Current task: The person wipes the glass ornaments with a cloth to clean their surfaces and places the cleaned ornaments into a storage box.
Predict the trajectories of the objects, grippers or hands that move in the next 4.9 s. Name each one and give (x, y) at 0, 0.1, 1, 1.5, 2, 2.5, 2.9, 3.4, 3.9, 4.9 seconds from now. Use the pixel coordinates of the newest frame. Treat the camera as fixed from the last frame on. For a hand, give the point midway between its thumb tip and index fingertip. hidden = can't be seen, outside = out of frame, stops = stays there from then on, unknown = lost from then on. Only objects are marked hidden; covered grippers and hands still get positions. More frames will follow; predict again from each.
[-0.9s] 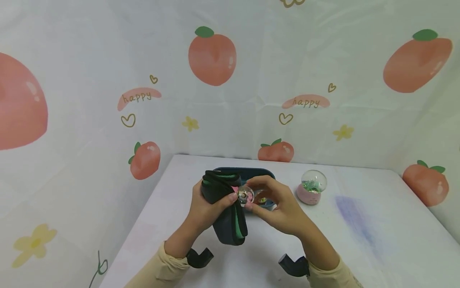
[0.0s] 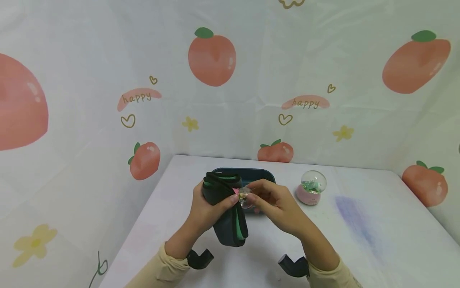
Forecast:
dark green folded cloth: (226, 206) (225, 206) (225, 205) (225, 206) (225, 206) (225, 206) (225, 205) (217, 199) (207, 193) (209, 193)
small snow globe with bright pink base: (244, 197) (244, 195) (243, 196) (243, 196) (243, 196) (244, 195) (242, 191) (251, 173) (235, 180) (232, 191)
left hand: (231, 188) (231, 188) (231, 187) (231, 187) (230, 187) (231, 187) (229, 187) (218, 182) (207, 178) (209, 178)
right hand: (246, 196) (246, 198) (245, 196) (244, 198) (244, 199) (245, 203) (250, 194) (259, 176) (236, 180) (224, 195)

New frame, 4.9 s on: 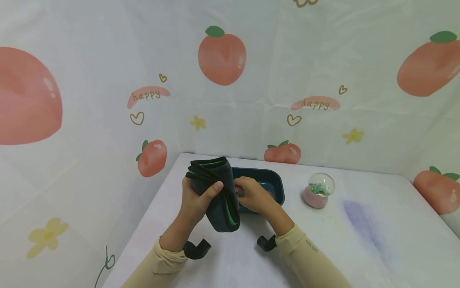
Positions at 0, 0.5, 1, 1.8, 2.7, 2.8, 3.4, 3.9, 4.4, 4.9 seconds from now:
large snow globe with pale pink base: (318, 190) (318, 190) (318, 190) (318, 190) (318, 190) (318, 190) (321, 190) (320, 189) (322, 179) (319, 169)
right hand: (231, 195) (231, 195) (241, 187) (298, 175) (318, 178) (319, 179) (318, 188) (316, 195) (320, 185) (313, 175)

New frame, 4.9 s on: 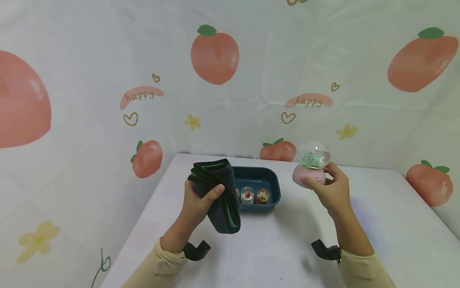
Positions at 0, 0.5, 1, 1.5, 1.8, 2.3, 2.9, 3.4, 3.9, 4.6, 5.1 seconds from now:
dark green folded cloth: (218, 195) (218, 196) (216, 198) (220, 202) (221, 202) (218, 199) (218, 202) stops
large snow globe with pale pink base: (311, 166) (272, 178) (247, 185) (243, 191) (244, 191) (242, 186) (243, 188) stops
left hand: (219, 180) (220, 181) (220, 179) (226, 183) (227, 183) (223, 180) (227, 184) stops
right hand: (308, 171) (274, 185) (249, 192) (245, 197) (246, 195) (251, 183) (253, 187) (255, 189) (258, 181) (256, 191) (256, 192)

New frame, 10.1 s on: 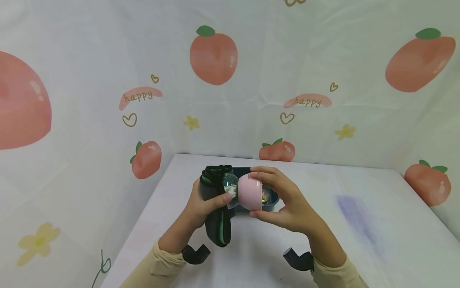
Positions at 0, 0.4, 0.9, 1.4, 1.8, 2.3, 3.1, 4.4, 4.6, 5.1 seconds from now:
large snow globe with pale pink base: (242, 191) (244, 192) (243, 194) (243, 194) (248, 195) (247, 196) (252, 194) stops
right hand: (250, 197) (251, 186) (251, 193) (250, 200) (246, 199) (243, 200) (244, 196) (250, 190) (249, 189) (253, 187)

